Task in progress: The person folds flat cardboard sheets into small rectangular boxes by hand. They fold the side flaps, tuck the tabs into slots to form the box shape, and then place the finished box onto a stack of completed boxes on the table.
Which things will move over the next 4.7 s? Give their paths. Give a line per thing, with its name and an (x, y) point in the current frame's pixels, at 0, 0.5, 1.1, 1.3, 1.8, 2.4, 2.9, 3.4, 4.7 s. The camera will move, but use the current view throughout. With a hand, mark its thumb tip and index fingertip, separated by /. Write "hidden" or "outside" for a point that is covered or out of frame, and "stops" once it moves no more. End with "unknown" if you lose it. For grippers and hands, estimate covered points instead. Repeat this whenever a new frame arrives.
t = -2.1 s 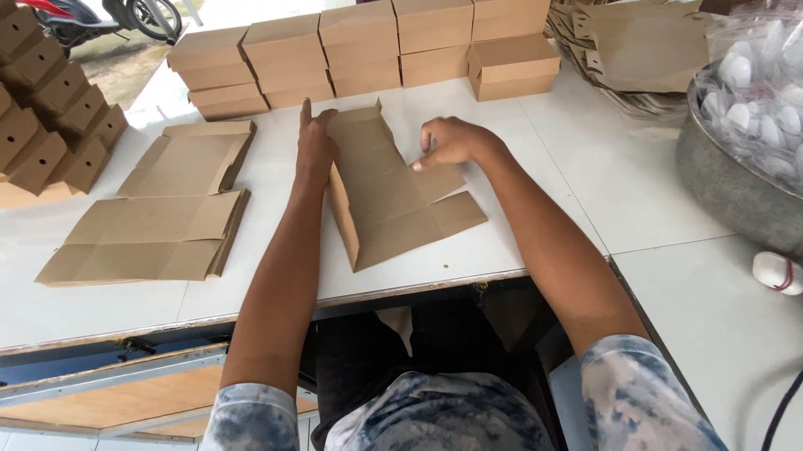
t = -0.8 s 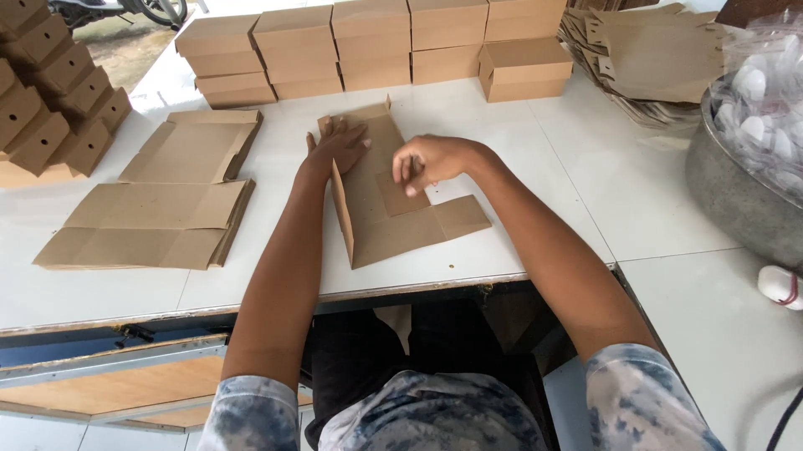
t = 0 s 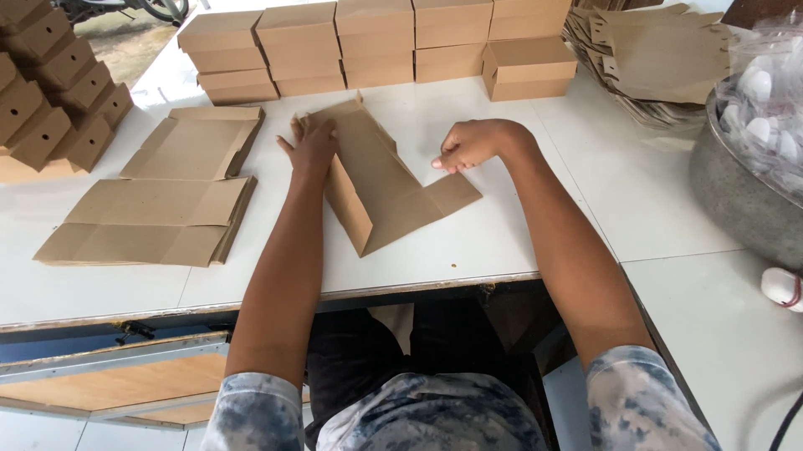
brown cardboard sheet folded into a box: (374, 175) (371, 173) (371, 175) (371, 175) (374, 173) (372, 174) (399, 144) (395, 144) (385, 134)
left hand: (335, 132)/(335, 121) (332, 130)/(331, 122) (331, 129)/(329, 121) (331, 129)/(330, 122) (320, 111)/(322, 100) (346, 114)/(363, 111) (360, 106)/(381, 95) (377, 173)/(395, 139) (390, 172)/(370, 159)
right hand: (438, 170)/(454, 176) (409, 169)/(401, 173) (431, 212)/(427, 211) (428, 205)/(420, 202) (425, 171)/(423, 163) (413, 222)/(373, 155) (452, 129)/(451, 122) (441, 141)/(437, 137) (416, 166)/(411, 103)

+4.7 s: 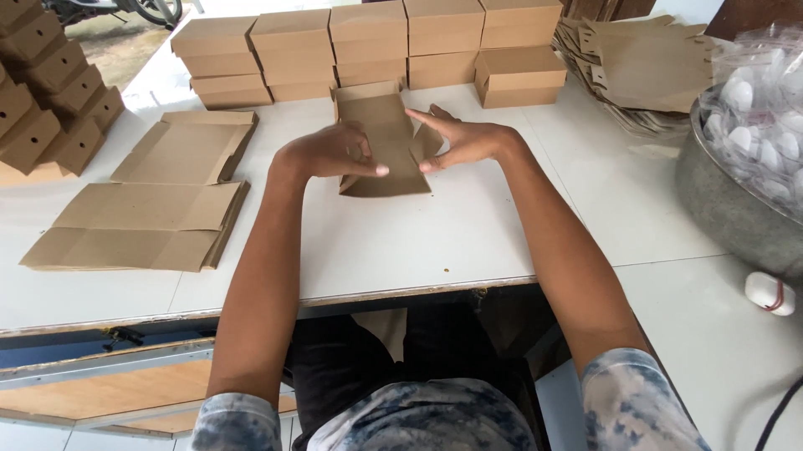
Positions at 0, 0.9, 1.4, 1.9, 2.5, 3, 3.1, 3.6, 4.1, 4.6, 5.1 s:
brown cardboard sheet folded into a box: (384, 140) (382, 140) (385, 128) (393, 130) (412, 116) (401, 89) (402, 89) (402, 114) stops
left hand: (389, 178)/(369, 165) (342, 149)/(343, 107) (333, 114)/(322, 71) (364, 104)/(340, 79) (395, 141)/(361, 68) (373, 129)/(359, 71) (373, 132)/(361, 81) (364, 127)/(367, 86) (372, 115)/(364, 95) (346, 89)/(339, 45) (348, 107)/(346, 42)
right hand: (415, 172)/(410, 110) (425, 146)/(422, 122) (425, 140)/(412, 97) (411, 112)/(413, 102) (442, 108)/(443, 64) (430, 94)/(444, 51) (435, 91)/(440, 61) (438, 99)/(453, 112) (437, 100)/(437, 91) (463, 81)/(463, 30) (458, 102)/(458, 31)

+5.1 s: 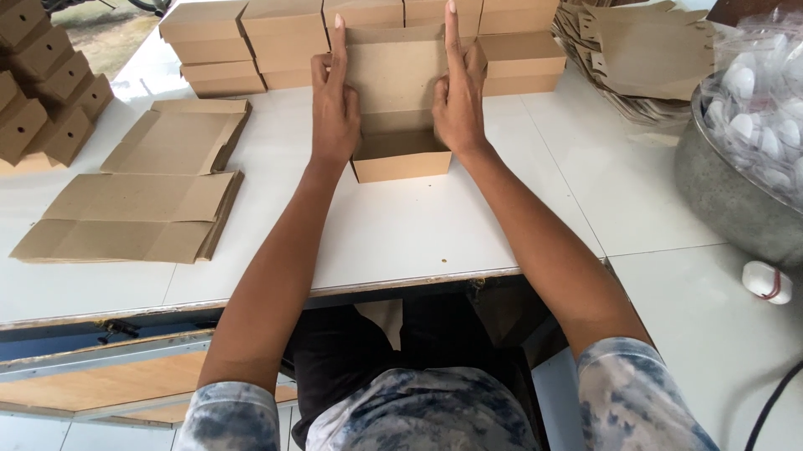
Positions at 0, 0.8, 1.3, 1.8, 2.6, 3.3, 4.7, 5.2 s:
brown cardboard sheet folded into a box: (398, 108) (397, 113) (398, 121) (383, 123) (394, 111) (398, 101) (401, 117) (387, 118)
left hand: (340, 94)/(337, 26) (334, 95)/(344, 35) (340, 67)/(344, 35) (317, 63)/(316, 49) (346, 68)/(331, 40) (345, 94)/(355, 68) (362, 114)/(358, 97) (343, 110)/(347, 99)
right hand: (454, 89)/(453, 14) (453, 91)/(445, 15) (453, 59)/(434, 44) (438, 61)/(436, 38) (415, 116)/(418, 87) (426, 87)/(419, 93) (445, 91)/(434, 82) (430, 103)/(407, 59)

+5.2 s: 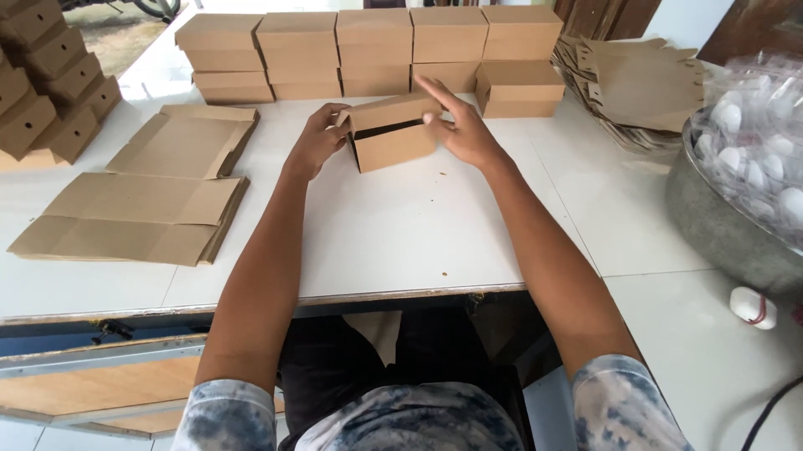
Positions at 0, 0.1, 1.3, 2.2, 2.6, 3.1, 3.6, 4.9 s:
brown cardboard sheet folded into a box: (393, 132) (392, 130) (402, 126) (400, 123) (396, 123) (397, 121) (398, 120) (433, 69)
left hand: (350, 122)/(354, 111) (351, 124)/(353, 107) (365, 129)/(370, 100) (372, 127)/(370, 96) (367, 140)/(368, 109) (371, 145)/(363, 107) (366, 134)/(362, 108) (397, 96)/(401, 74)
right hand: (436, 120)/(417, 77) (434, 116)/(415, 87) (457, 113)/(435, 91) (438, 127)/(431, 99) (434, 133)/(431, 104) (433, 139)/(429, 112) (431, 131)/(428, 114) (527, 64)/(554, 53)

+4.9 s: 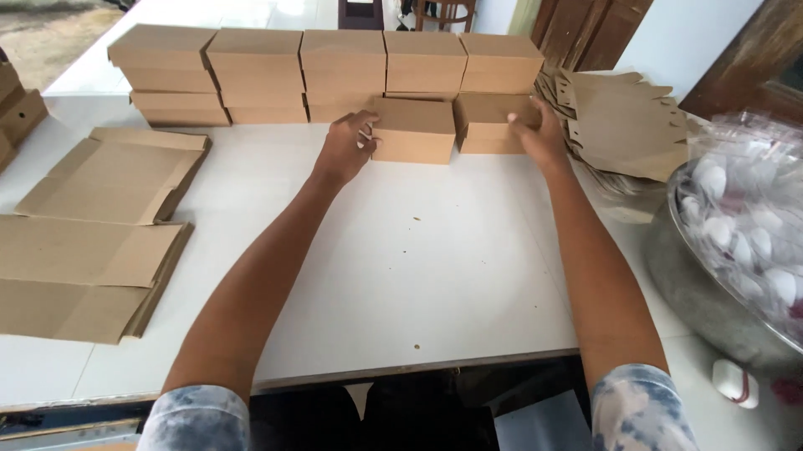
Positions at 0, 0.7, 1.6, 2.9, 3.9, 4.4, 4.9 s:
brown cardboard sheet folded into a box: (413, 129) (425, 127) (426, 125) (433, 138) stops
closed brown cardboard box: (496, 123) (499, 127) (501, 126) (517, 151) stops
flat brown cardboard sheet: (94, 225) (94, 225) (94, 225) (84, 232) (53, 235) (51, 240) (58, 209)
left hand: (373, 141)/(378, 118) (389, 143)/(391, 124) (395, 143)/(397, 119) (94, 359)/(125, 283) (102, 297)/(102, 288) (84, 317)/(95, 298) outside
right hand: (510, 109)/(536, 97) (527, 119)/(526, 107) (498, 135)/(517, 107) (477, 122)/(457, 102) (556, 253)/(504, 185) (566, 273)/(518, 199) (575, 281)/(526, 201)

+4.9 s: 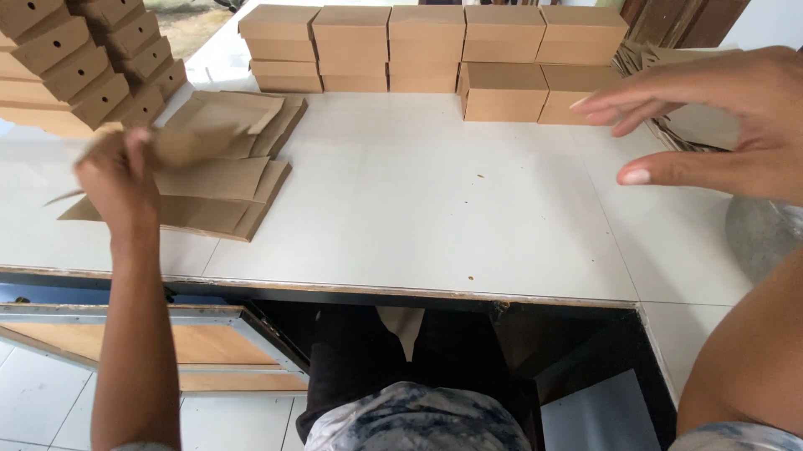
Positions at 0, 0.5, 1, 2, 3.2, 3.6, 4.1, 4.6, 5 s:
flat brown cardboard sheet: (188, 144) (239, 107) (383, 164) (408, 200) (416, 203) (422, 221) (423, 222) (435, 227) (432, 213)
left hand: (140, 136)/(156, 144) (296, 45)/(276, 57) (489, 157)/(471, 155) (380, 227)/(375, 218) (371, 230)/(381, 219) (331, 206)/(365, 219) (312, 216)/(368, 228) (303, 216)/(367, 227) (351, 234)/(355, 214)
right hand: (621, 179)/(581, 103) (520, 183)/(494, 106) (467, 184)/(497, 178) (433, 233)/(422, 185) (408, 304)/(409, 244) (400, 306)/(405, 264) (421, 293)/(418, 280) (446, 289)/(417, 271) (443, 217)/(441, 186)

